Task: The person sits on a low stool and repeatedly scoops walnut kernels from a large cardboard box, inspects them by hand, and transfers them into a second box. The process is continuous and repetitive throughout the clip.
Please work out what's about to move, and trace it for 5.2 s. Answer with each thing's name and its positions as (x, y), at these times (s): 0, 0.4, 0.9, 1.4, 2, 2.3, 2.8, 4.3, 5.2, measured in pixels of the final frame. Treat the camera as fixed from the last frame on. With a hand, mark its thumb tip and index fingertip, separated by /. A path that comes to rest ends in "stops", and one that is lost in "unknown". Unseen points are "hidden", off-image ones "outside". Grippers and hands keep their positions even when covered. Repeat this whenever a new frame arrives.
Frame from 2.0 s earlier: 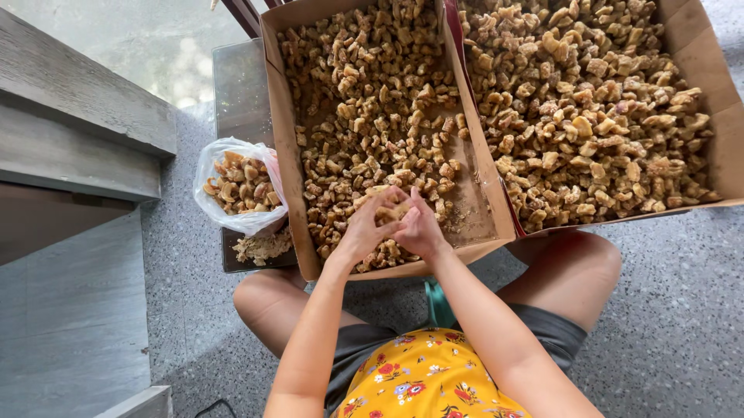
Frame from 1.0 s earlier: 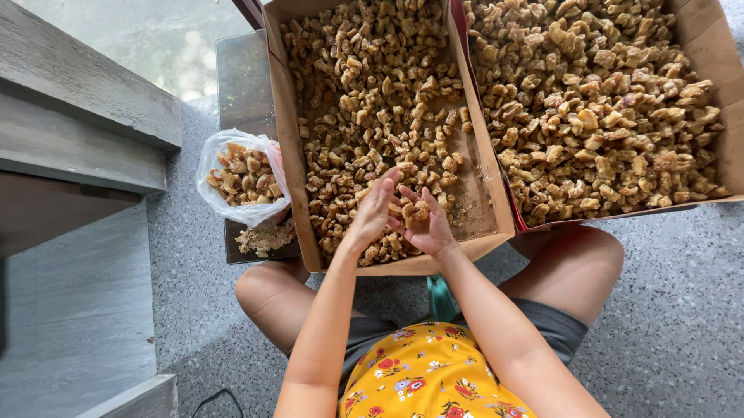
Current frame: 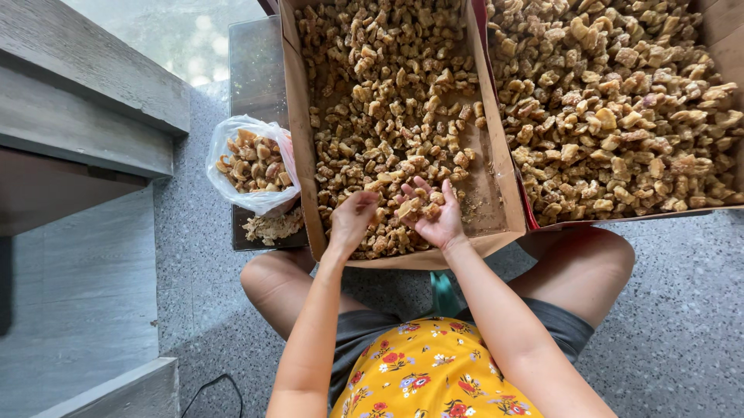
handful of walnut kernels: (422, 206) (448, 202) (446, 196) (439, 206) (435, 208) (436, 203) (431, 198) (655, 96) hidden
left hand: (374, 204)/(376, 195) (397, 191)/(402, 179) (394, 205)/(401, 185) (380, 195)/(382, 180) (420, 194)/(434, 180) (389, 183)/(396, 170) (376, 188)/(373, 176) (380, 177)/(377, 163) (383, 154)/(380, 136)
right hand: (450, 176)/(417, 174) (461, 172)/(448, 172) (459, 168)/(439, 162) (469, 174)/(436, 167) (451, 172)/(418, 176) (451, 174)/(432, 173) (460, 169)/(434, 168) (696, 60)/(699, 47) (470, 112)/(471, 106)

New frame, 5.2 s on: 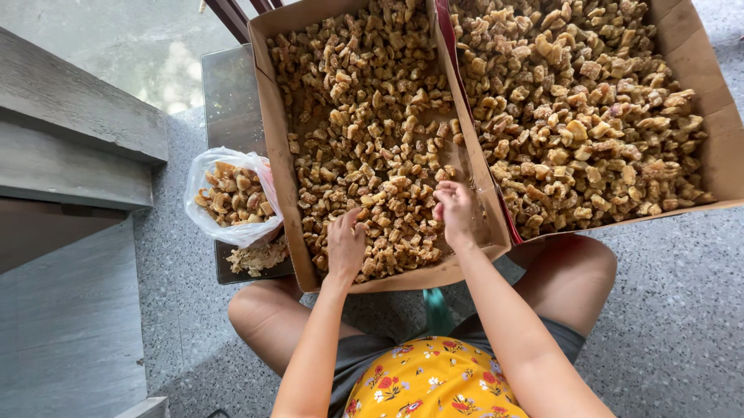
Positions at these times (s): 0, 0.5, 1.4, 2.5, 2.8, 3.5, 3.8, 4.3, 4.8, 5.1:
handful of walnut kernels: hidden hidden (431, 206) (415, 205) (417, 207) (421, 211) (432, 206) (442, 208) (440, 199) (423, 209)
left hand: (361, 226)/(358, 210) (422, 186)/(414, 167) (405, 213)/(404, 194) (402, 200)/(401, 201) (409, 202)/(405, 203) (411, 199)/(410, 190) (393, 194)/(410, 195) (440, 197)/(432, 181) (437, 211)/(433, 201) (413, 211)/(411, 196)
right hand: (438, 187)/(438, 181) (481, 150)/(476, 149) (449, 187)/(420, 188) (428, 198)/(419, 195) (413, 209)/(407, 200) (439, 185)/(417, 192) (449, 182)/(429, 186) (447, 184)/(430, 183) (455, 181)/(440, 185) (432, 195)/(418, 197)

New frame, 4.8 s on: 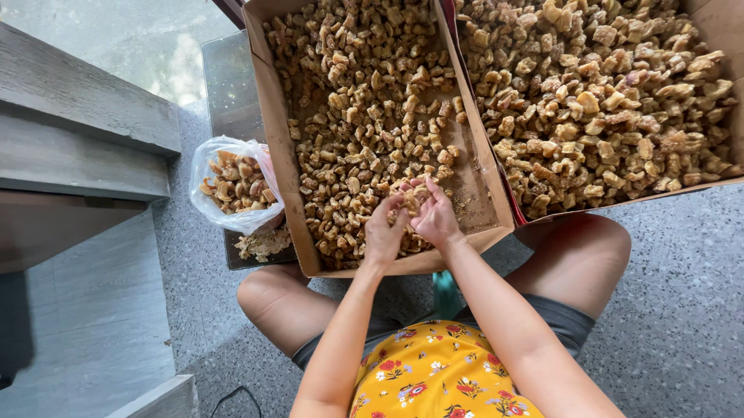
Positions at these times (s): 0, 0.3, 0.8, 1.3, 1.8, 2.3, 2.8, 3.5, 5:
handful of walnut kernels: (412, 199) (392, 210) (391, 207) (397, 205) (403, 206) (411, 205) (400, 215) (399, 211) (426, 193)
left hand: (407, 212)/(404, 201) (381, 213)/(379, 197) (384, 201)/(385, 200) (370, 197)/(376, 196) (388, 209)/(389, 197) (361, 195)/(373, 196) (359, 203)/(367, 191) (380, 199)/(378, 191) (356, 218)/(358, 204)
right hand: (427, 180)/(412, 183) (401, 196)/(388, 197) (397, 199)/(388, 200) (407, 191)/(399, 197) (424, 180)/(398, 186) (433, 176)/(404, 177) (412, 186)/(388, 193) (402, 192)/(390, 200) (443, 165)/(424, 169)

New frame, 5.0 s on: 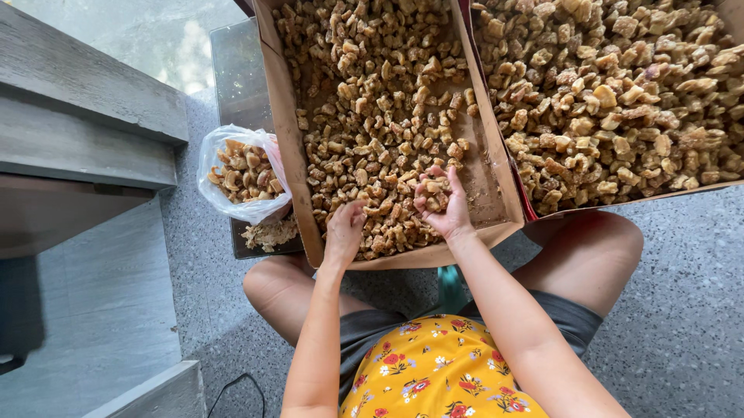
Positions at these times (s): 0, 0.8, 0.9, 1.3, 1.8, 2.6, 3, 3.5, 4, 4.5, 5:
handful of walnut kernels: (435, 192) (429, 195) (429, 196) (424, 196) (425, 198) (421, 192) (420, 199) (421, 191) (422, 182) (568, 72) hidden
left hand: (363, 216)/(366, 201) (362, 206)/(366, 213) (346, 201)/(360, 209) (365, 195)/(371, 185) (418, 175)/(426, 157) (381, 215)/(378, 201) (365, 201)/(368, 193) (402, 178)/(400, 168) (361, 212)/(340, 190) (359, 209)/(346, 186) (369, 213)/(350, 177)
right hand: (454, 163)/(434, 166) (458, 167)/(431, 170) (455, 167)/(429, 171) (450, 165)/(419, 167) (439, 164)/(406, 170) (437, 169)/(420, 166) (439, 168)/(412, 168) (439, 163)/(414, 164) (433, 156)/(419, 153) (588, 32)/(571, 39) (615, 30)/(594, 53)

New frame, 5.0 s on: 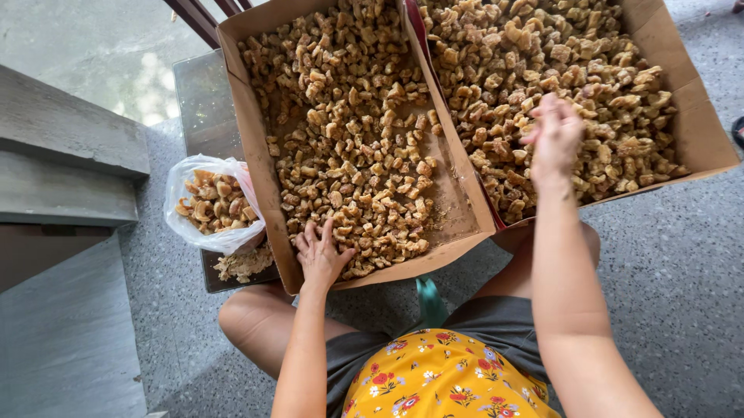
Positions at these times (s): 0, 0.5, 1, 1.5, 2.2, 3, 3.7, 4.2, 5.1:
handful of walnut kernels: hidden hidden hidden (386, 230) (409, 211) (431, 195) (414, 202) (419, 205) (404, 208)
left hand: (351, 254)/(330, 221) (341, 255)/(331, 239) (325, 243)/(322, 227) (377, 216)/(382, 205) (371, 208)/(365, 198) (379, 189)/(390, 173) (373, 210)/(372, 194) (344, 221)/(345, 203) (325, 218)/(328, 205)
right hand: (552, 93)/(538, 111) (407, 188)/(401, 195) (410, 198)/(402, 200) (399, 198)/(375, 208) (424, 178)/(408, 183) (447, 165)/(436, 167) (425, 172)/(405, 176) (425, 173)/(408, 180) (421, 181)/(396, 182)

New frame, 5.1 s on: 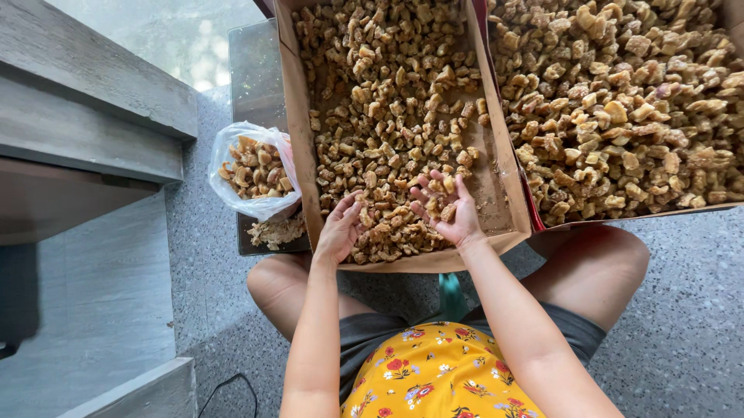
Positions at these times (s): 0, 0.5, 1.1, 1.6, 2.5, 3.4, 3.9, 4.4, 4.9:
handful of walnut kernels: (439, 200) (436, 199) (449, 204) (442, 205) (470, 169) hidden hidden hidden hidden
handful of walnut kernels: hidden hidden hidden hidden hidden hidden hidden (402, 180) (454, 201)
left hand: (358, 201)/(362, 188) (411, 195)/(421, 182) (386, 231)/(386, 218) (382, 209)/(388, 203) (373, 217)/(373, 205) (366, 204)/(365, 197) (357, 190)/(352, 169) (406, 191)/(402, 168) (392, 186)/(403, 168)
right hand: (461, 174)/(434, 173) (450, 171)/(429, 171) (466, 176)/(443, 178) (464, 178)/(438, 179) (482, 149)/(469, 144) (591, 69)/(580, 73) (452, 175)/(445, 174) (439, 173)/(427, 173) (459, 170)/(451, 174)

